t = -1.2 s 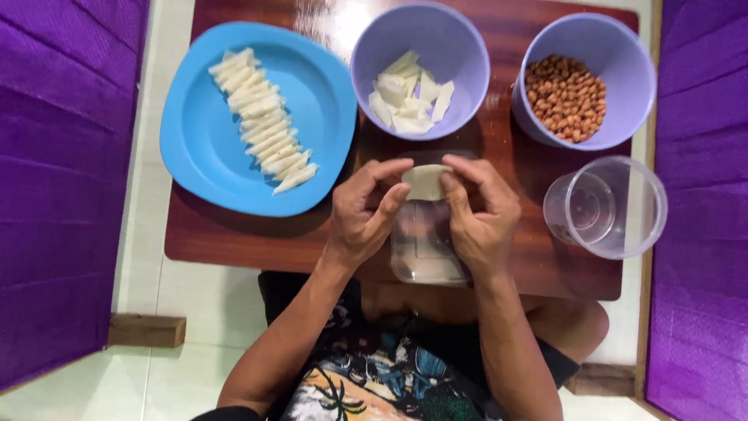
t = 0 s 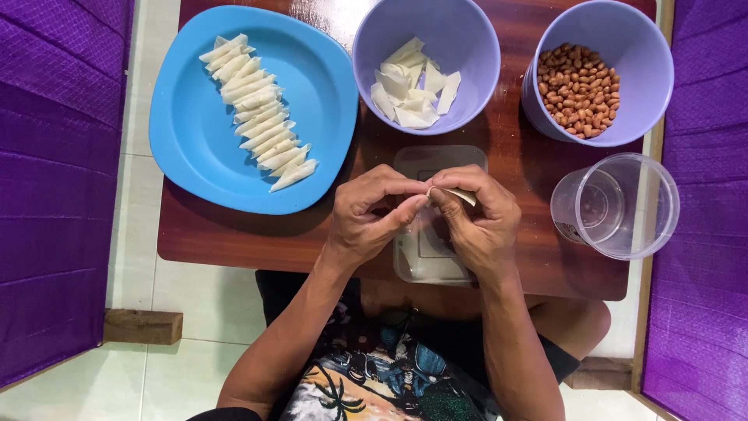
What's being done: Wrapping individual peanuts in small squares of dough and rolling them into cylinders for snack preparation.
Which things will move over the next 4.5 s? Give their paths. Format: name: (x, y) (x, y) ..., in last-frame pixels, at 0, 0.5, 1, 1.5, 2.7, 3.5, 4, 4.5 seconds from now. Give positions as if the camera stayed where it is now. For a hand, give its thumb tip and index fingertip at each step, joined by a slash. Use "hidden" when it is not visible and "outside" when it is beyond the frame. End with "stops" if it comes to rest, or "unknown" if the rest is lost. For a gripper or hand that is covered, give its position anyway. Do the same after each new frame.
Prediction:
thin white dough square: (450, 193) (434, 183) (428, 174) (454, 197) (426, 216) (421, 204) (495, 196) (490, 183)
thin white dough square: hidden hidden (413, 198) (370, 194) (451, 84) stops
left hand: (424, 198)/(426, 185) (410, 189)/(415, 182) (407, 192)/(411, 188) (354, 178)/(360, 182) (418, 204)/(424, 199) (419, 201)/(406, 207) (409, 185)/(404, 148) (409, 121)/(391, 86)
right hand: (428, 185)/(432, 183) (429, 181)/(465, 161) (426, 190)/(428, 188) (489, 190)/(480, 195) (440, 214)/(444, 200) (486, 194)/(473, 187) (507, 195)/(541, 162) (502, 187)/(517, 159)

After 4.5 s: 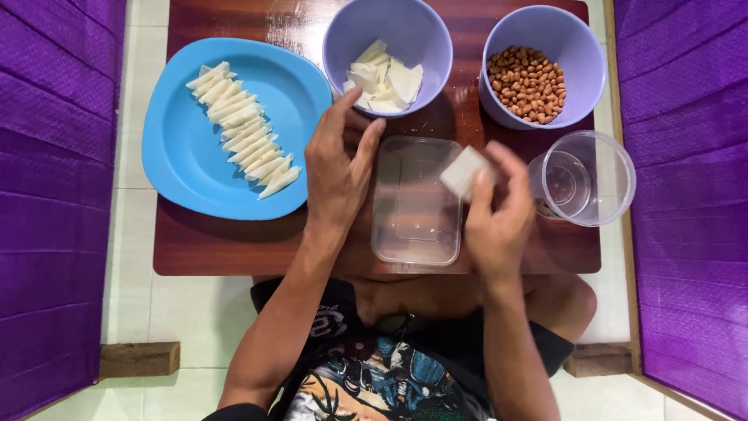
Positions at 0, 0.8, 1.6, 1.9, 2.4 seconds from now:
thin white dough square: (466, 173) (469, 205) (435, 212) (425, 225) (425, 211)
left hand: (383, 119)/(363, 88) (399, 216)/(395, 206) (428, 207)/(413, 213) (403, 178)/(412, 195) (406, 177)/(413, 187)
right hand: (478, 175)/(489, 147) (476, 209)/(488, 190) (452, 202)/(472, 180) (431, 220)/(434, 201) (428, 215)/(433, 207)

